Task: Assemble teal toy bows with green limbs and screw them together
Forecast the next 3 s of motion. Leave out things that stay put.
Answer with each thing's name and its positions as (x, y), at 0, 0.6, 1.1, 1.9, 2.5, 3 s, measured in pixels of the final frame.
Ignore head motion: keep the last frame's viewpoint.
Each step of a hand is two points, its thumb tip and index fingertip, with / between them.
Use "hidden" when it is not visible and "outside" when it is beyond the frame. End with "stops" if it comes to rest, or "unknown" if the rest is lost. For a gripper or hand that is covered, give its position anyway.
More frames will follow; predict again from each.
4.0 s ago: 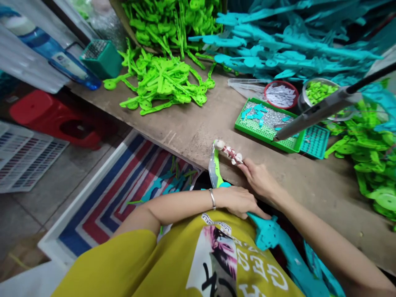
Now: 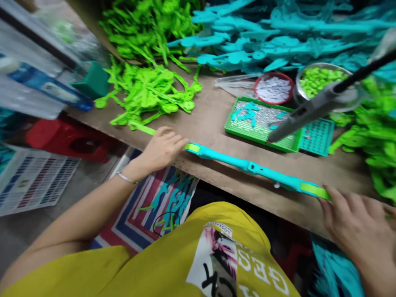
assembled teal bow with green limbs: (251, 168) (254, 174) (257, 170) (262, 165) (201, 187) (216, 182)
left hand: (185, 147)/(189, 143) (189, 142)/(187, 141) (247, 184)/(258, 148) (240, 158)/(256, 150) (193, 184)/(203, 164) (210, 187)/(216, 175)

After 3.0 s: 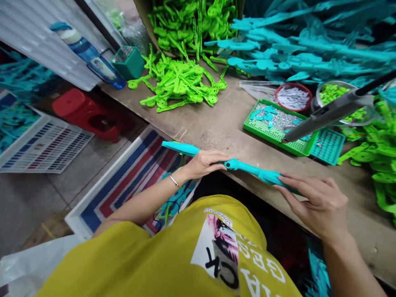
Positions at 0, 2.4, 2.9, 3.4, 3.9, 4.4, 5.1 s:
teal bow half shell: outside outside outside outside outside outside (313, 173)
thin wire with LED lights: hidden hidden hidden hidden hidden (383, 249) (350, 231)
right hand: (278, 186)/(280, 179) outside outside outside outside outside (370, 210)/(360, 182)

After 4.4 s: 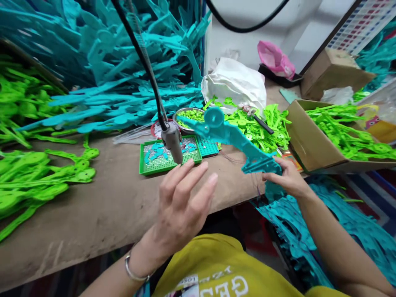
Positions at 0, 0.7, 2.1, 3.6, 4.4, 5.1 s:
teal bow half shell: (251, 154) (201, 180) (183, 187) (184, 187) (183, 189) (194, 182)
empty teal battery tray: (209, 147) (209, 147) (209, 147) (209, 147) (209, 147) (215, 139)
thin wire with LED lights: (257, 186) (239, 193) (219, 197) stops
left hand: (209, 194)/(220, 182) (169, 198)/(172, 179) (164, 207)/(159, 189) (165, 207)/(168, 194) (166, 204)/(167, 193) (201, 170)/(201, 171)
right hand: (262, 174)/(261, 170) (238, 173)/(226, 161) (206, 148)/(203, 149) (204, 174)/(202, 174) (216, 150)/(216, 147) (225, 142)/(226, 139)

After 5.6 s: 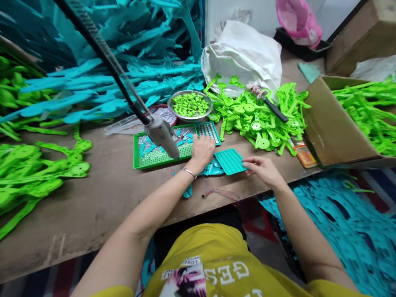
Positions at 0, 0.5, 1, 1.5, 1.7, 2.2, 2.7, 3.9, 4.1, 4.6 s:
empty teal battery tray: (230, 161) (228, 156) (218, 151) (223, 149) (225, 149) (222, 151) (221, 150) hidden hidden hidden
teal tray of button batteries: (208, 132) (209, 132) (210, 132) (211, 134) (211, 135) (210, 134) (209, 135) (219, 142) stops
left hand: (210, 144)/(211, 146) (211, 141)/(211, 145) (212, 140)/(212, 142) (212, 145)/(213, 147) (215, 147)/(215, 148) (212, 145)/(213, 146) (212, 144)/(213, 145) (216, 152)/(217, 120) (219, 154)/(221, 121) (219, 159)/(221, 125)
right hand: (241, 165)/(241, 162) (238, 167)/(235, 161) (222, 155)/(218, 155) (228, 151)/(227, 148) (229, 152)/(227, 145) (226, 142)/(220, 134) (226, 145)/(222, 137) (226, 158)/(222, 136) stops

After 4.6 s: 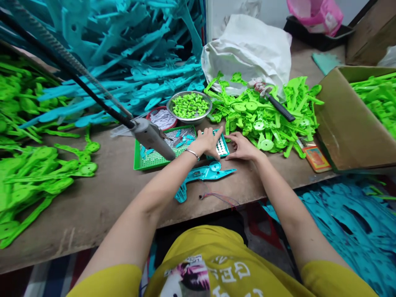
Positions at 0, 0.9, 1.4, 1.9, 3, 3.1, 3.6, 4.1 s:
teal bow half shell: (184, 183) (184, 183) (175, 187) (179, 187) (177, 187) (177, 188) (176, 188) (174, 183)
teal tray of button batteries: (220, 144) (209, 136) stops
left hand: (218, 161)/(222, 126) (181, 201)/(189, 178) (181, 203)/(172, 179) (176, 198)/(174, 178) (172, 197)/(172, 178) (171, 197)/(173, 178) (172, 197)/(171, 177) (172, 191)/(170, 174)
right hand: (225, 160)/(222, 136) (230, 148)/(224, 142) (214, 146)/(212, 147) (215, 150)/(213, 149) (202, 170)/(199, 169) (200, 173)/(198, 172) (202, 175)/(199, 176) (208, 181)/(203, 174)

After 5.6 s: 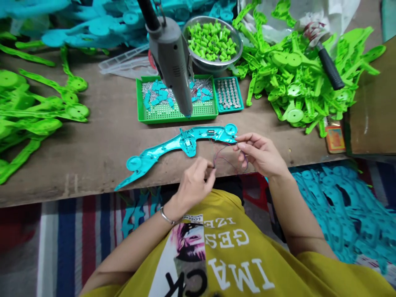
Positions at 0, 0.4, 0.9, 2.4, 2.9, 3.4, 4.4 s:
thin wire with LED lights: (227, 158) (226, 155) (232, 162) (218, 153) (222, 149) (222, 149) (212, 149)
left hand: (210, 168)/(211, 167) (223, 175)/(224, 168) (247, 190)/(244, 195) (157, 162)/(158, 155) (158, 163)/(158, 151) (151, 161)/(154, 150) (166, 150)/(176, 148)
right hand: (237, 147)/(235, 141) (228, 147)/(225, 139) (241, 164)/(241, 161) (219, 162)/(216, 160) (224, 159)/(224, 153) (228, 160)/(227, 156) (227, 166)/(226, 154)

